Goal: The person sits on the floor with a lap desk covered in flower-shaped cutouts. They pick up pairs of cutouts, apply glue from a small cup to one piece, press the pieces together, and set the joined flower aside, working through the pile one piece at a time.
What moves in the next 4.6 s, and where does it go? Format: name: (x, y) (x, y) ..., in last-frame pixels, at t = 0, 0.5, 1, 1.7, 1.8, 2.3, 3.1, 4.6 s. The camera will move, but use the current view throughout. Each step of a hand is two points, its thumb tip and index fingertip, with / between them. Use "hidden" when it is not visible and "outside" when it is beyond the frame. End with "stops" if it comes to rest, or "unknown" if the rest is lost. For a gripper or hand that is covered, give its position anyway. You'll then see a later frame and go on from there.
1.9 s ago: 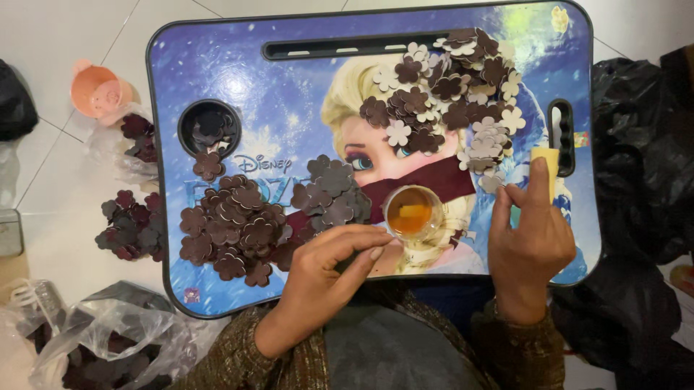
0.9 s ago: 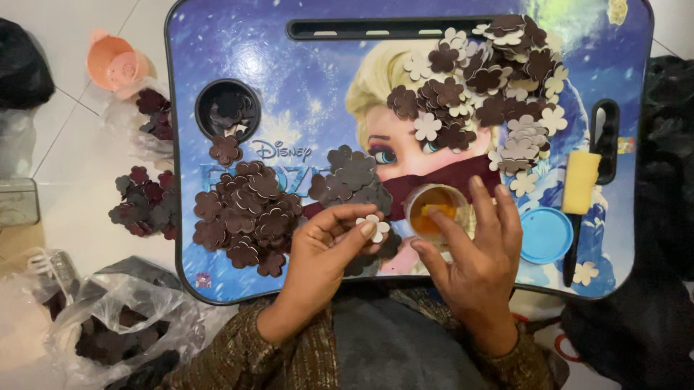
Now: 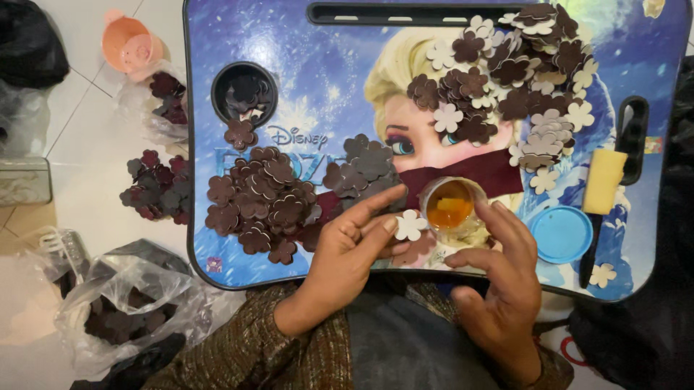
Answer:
flower cutout with brown face and white back: (410, 225) (416, 237) (412, 242) (413, 277) (431, 266) (456, 261) (443, 266) (483, 249)
left hand: (391, 223)/(401, 191) (399, 232)/(409, 197) (395, 231)/(405, 197) (405, 260)/(423, 235) (384, 239)/(392, 225) (377, 221)/(368, 202) (377, 237)/(375, 190) (361, 157)/(358, 140)
right hand: (452, 278)/(454, 256) (444, 263)/(421, 239) (449, 262)/(435, 244) (437, 276)/(469, 238) (451, 273)/(490, 235) (476, 270)/(527, 231) (460, 272)/(498, 228) (500, 256)/(544, 225)

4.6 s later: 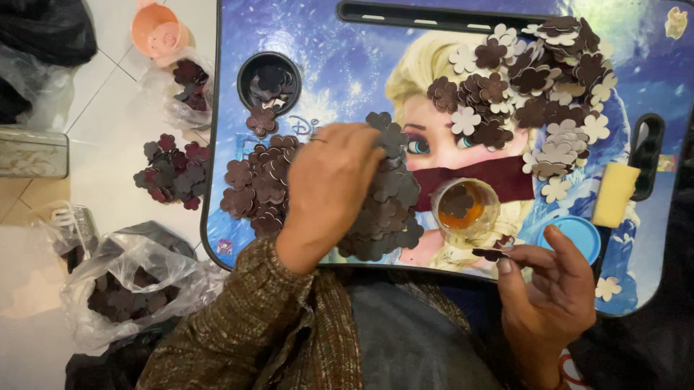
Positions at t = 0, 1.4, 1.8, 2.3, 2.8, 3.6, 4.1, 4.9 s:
flower cutout with brown face and white back: (489, 253) (447, 247) (452, 246) (464, 246) (466, 245) (466, 252) (438, 264) (413, 260)
glossy brown flower cutout: hidden (410, 248) (411, 255) (385, 208) stops
dark brown flower cutout: hidden hidden hidden hidden hidden (368, 152) (410, 254) (408, 260)
left hand: (377, 153)/(375, 135) (386, 239)/(409, 241) (390, 238)/(411, 243) (361, 156)/(359, 128) (365, 155)/(364, 144) (353, 164)/(353, 147) (392, 248)/(415, 234) (394, 248)/(417, 224)
right hand: (506, 262)/(551, 234) (469, 250)/(495, 198) (474, 247)/(504, 196) (484, 247)/(518, 200) (487, 247)/(520, 201) (487, 252)/(523, 205) (457, 260)/(483, 198) (432, 257)/(455, 201)

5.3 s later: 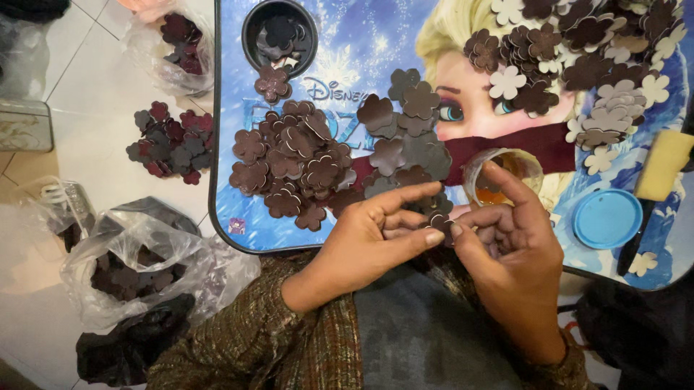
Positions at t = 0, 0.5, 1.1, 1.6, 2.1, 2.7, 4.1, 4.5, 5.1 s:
left hand: (431, 237)/(438, 187) (428, 240)/(434, 187) (428, 238)/(429, 179) (430, 239)/(428, 179) (431, 244)/(433, 179) (427, 223)/(400, 143) (416, 196)/(415, 151) (426, 199)/(433, 159) (428, 200)/(436, 159)
right hand: (459, 229)/(493, 170) (463, 232)/(494, 171) (457, 234)/(490, 170) (462, 230)/(497, 168) (456, 236)/(490, 170) (466, 229)/(500, 169) (548, 204)/(624, 145) (532, 222)/(600, 172) (542, 207)/(621, 148)

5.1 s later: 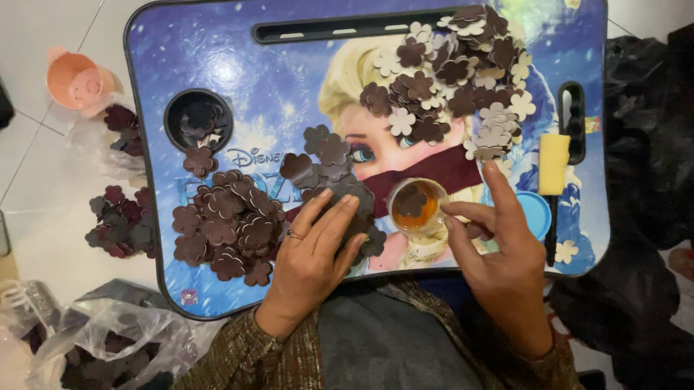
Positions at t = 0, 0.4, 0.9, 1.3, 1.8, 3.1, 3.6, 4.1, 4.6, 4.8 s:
right hand: (452, 223)/(493, 164) (428, 203)/(462, 140) (439, 229)/(429, 205) (435, 230)/(433, 202) (428, 218)/(432, 188) (425, 215)/(430, 196) (424, 210)/(429, 202) (417, 212)/(425, 202) (414, 212)/(422, 206) (411, 215)/(420, 203)

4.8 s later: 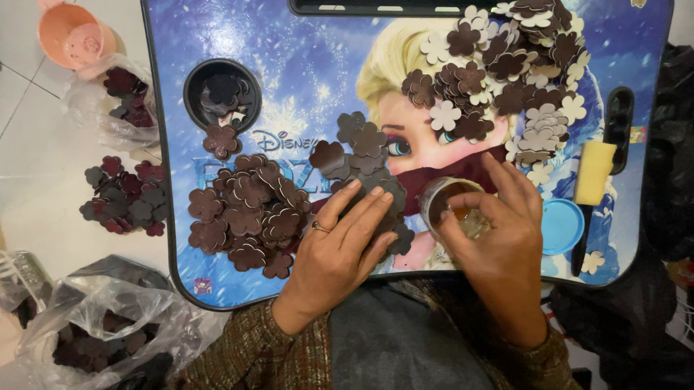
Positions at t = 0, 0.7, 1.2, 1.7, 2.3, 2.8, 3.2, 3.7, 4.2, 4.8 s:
dark brown flower cutout: (441, 205) (442, 206) (442, 205) (442, 205) (443, 203) (459, 208) (480, 209) (484, 203) (474, 196) (476, 195)
right hand: (444, 216)/(455, 205) (460, 223)/(467, 199) (455, 219)/(459, 206) (448, 214)/(459, 210) (448, 214)/(456, 208) (482, 220)/(485, 211) (500, 227)/(508, 221) (507, 220)/(513, 211) (497, 205)/(501, 203) (498, 199)/(505, 195)

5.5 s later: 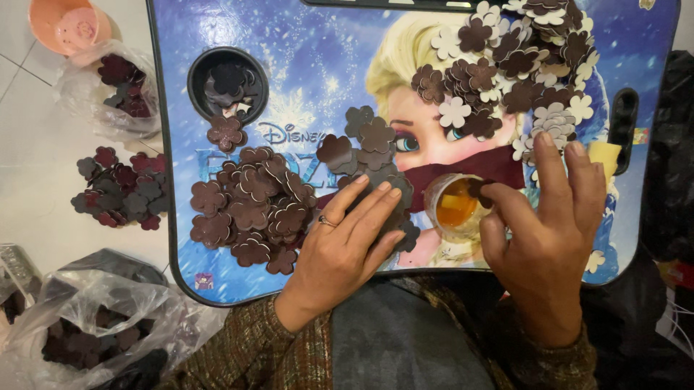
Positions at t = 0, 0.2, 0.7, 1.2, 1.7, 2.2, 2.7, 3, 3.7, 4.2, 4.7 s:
dark brown flower cutout: (481, 193) (484, 193) (487, 194) (488, 194) (488, 193) (491, 193) (491, 193) (491, 193) (481, 191) (502, 200) (502, 200)
right hand: (499, 208)/(491, 193) (505, 213)/(496, 192) (509, 212)/(503, 194) (508, 217)/(504, 196) (508, 232)/(507, 200) (593, 270)/outside (669, 341)/outside (670, 341)/outside (684, 341)/outside (630, 279)/outside (600, 251)/(678, 229)

